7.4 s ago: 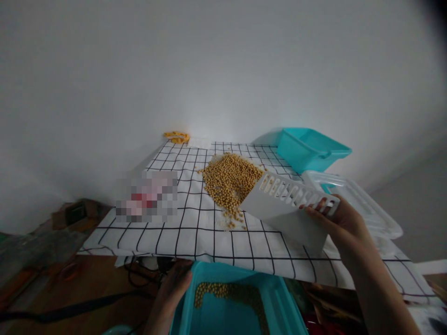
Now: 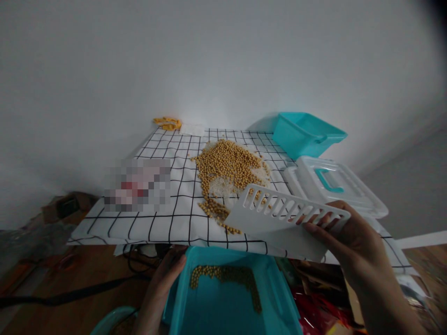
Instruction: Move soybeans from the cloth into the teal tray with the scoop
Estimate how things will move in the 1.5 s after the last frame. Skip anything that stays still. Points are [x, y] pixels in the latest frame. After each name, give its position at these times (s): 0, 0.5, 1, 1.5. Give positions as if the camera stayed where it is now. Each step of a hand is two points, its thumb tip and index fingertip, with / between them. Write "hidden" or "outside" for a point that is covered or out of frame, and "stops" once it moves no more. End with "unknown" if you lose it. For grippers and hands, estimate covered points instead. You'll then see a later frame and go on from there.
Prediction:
white slotted plastic scoop: [285, 220] [290, 231] [299, 219] [296, 213]
right hand: [305, 221]/[314, 222] [310, 228]/[322, 228] [315, 225]/[330, 224] [311, 214]/[325, 218]

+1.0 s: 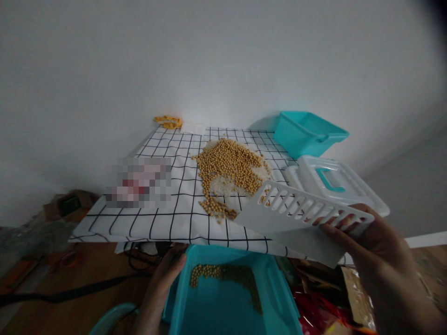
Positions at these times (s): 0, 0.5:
right hand: [317, 224]/[332, 224] [314, 213]/[327, 217]

